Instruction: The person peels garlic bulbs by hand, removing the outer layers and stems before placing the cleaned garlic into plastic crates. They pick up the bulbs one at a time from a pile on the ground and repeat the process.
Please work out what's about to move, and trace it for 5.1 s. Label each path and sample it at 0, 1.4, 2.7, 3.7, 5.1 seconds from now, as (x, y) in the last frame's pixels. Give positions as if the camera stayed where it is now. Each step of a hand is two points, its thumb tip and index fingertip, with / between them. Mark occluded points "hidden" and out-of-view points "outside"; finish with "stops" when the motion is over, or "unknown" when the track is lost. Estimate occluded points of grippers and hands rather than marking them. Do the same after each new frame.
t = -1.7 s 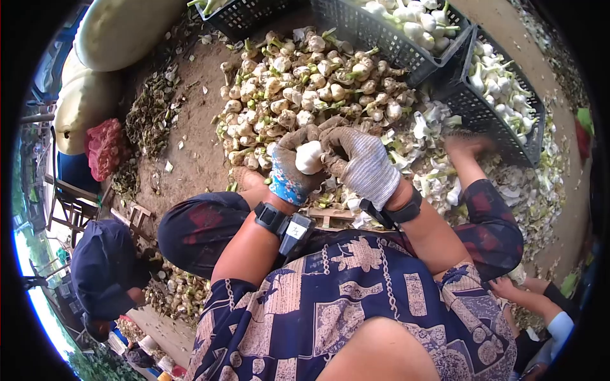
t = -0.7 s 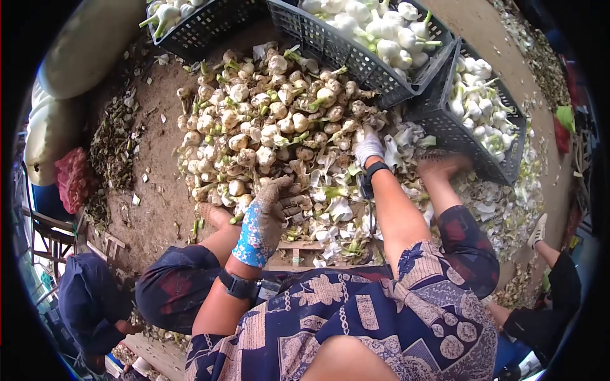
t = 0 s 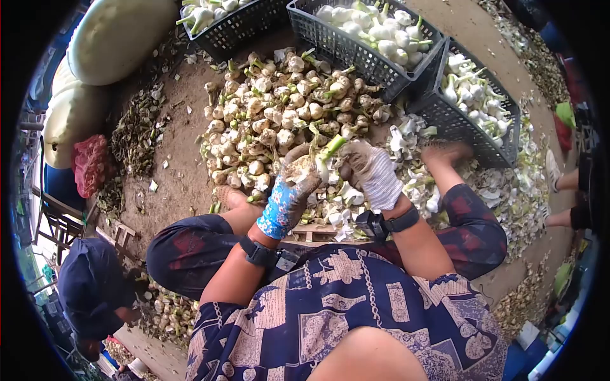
garlic bulb: (305, 170) (297, 180) (304, 175) hidden hidden
garlic bulb: hidden hidden hidden (335, 132) (309, 170)
left hand: (321, 177)/(312, 147) (268, 148)/(303, 147) (286, 149)/(308, 148) (321, 152)/(306, 124) (293, 156)/(310, 156)
right hand: (343, 153)/(338, 151) (376, 155)/(379, 139) (314, 188)/(302, 152) (352, 126)/(342, 115) (329, 173)/(324, 171)

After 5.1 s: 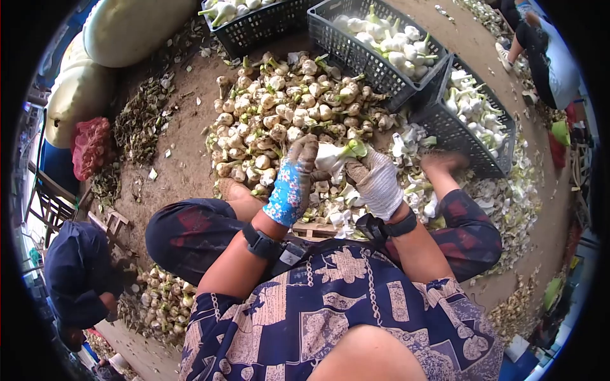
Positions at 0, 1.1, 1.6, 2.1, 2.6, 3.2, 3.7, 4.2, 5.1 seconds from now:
garlic bulb: (327, 157) (325, 176) (325, 174) (307, 160) (306, 163) (316, 177) (333, 176) (314, 188) (320, 192)
garlic bulb: hidden hidden hidden hidden hidden (354, 134) (345, 148) (332, 167) (334, 163)
left hand: (313, 142)/(326, 147) (331, 165)/(331, 155) (329, 161)/(324, 146) (295, 136)/(325, 119) (305, 145)/(324, 127) (324, 162)/(328, 156) (350, 159)/(341, 136) (335, 178)/(329, 155) (321, 146)/(343, 158)
right hand: (347, 161)/(341, 159) (332, 175)/(338, 175) (337, 174)/(339, 171) (354, 181)/(355, 162) (340, 210)/(337, 209) (361, 134)/(359, 129) (381, 135)/(371, 123) (349, 162)/(340, 160) (353, 167)/(348, 164)

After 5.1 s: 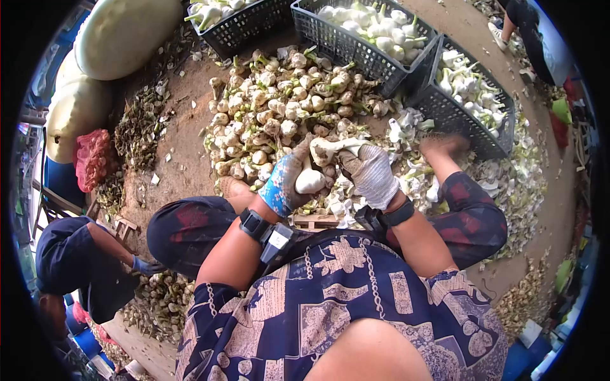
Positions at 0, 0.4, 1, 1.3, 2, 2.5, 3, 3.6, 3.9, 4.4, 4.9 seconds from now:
garlic bulb: (310, 181) (314, 186) (296, 167) (312, 165) (322, 173) (288, 153) hidden hidden hidden hidden hidden
garlic bulb: (322, 150) (328, 157) (318, 151) (328, 151) (325, 157) (305, 130) (341, 148) hidden hidden hidden hidden
garlic bulb: hidden hidden hidden hidden hidden hidden hidden hidden hidden (345, 127) (319, 139)
left hand: (307, 134)/(331, 145) (327, 154)/(330, 134) (297, 143)/(303, 133) (326, 160)/(326, 149) (314, 175)/(326, 159) (282, 131)/(291, 120) (338, 131)/(342, 123) (364, 146)/(359, 121) (306, 146)/(309, 137) (322, 178)/(323, 156) (329, 148)/(313, 128)
right hand: (341, 153)/(336, 150) (357, 156)/(350, 156) (351, 195)/(358, 179) (338, 170)/(353, 149) (339, 162)/(341, 147) (361, 168)/(370, 164) (349, 161)/(346, 134) (363, 178)/(362, 161) (349, 216)/(348, 207) (354, 132)/(355, 128) (362, 129)/(348, 132)

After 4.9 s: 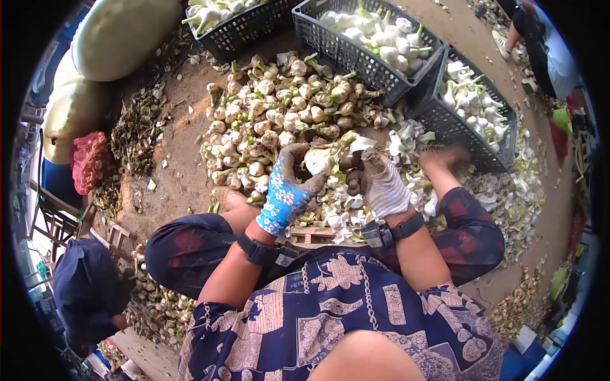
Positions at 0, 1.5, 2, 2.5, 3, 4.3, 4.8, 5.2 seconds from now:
garlic bulb: (318, 162) (303, 158) (305, 179) (311, 168) (307, 168) hidden hidden hidden
garlic bulb: hidden hidden hidden hidden hidden hidden (332, 125) (333, 169)
left hand: (328, 172)/(313, 150) (299, 156)/(303, 139) (283, 153)/(303, 147) (300, 152)/(309, 147) (299, 152)/(303, 146) (301, 151)/(304, 145) (321, 150)/(304, 127) (344, 182)/(328, 142)
right hand: (363, 154)/(349, 154) (319, 177)/(314, 169) (324, 182)/(330, 160) (323, 177)/(332, 154) (319, 172)/(326, 160) (365, 104)/(363, 87) (349, 131)/(341, 115) (353, 156)/(355, 145)

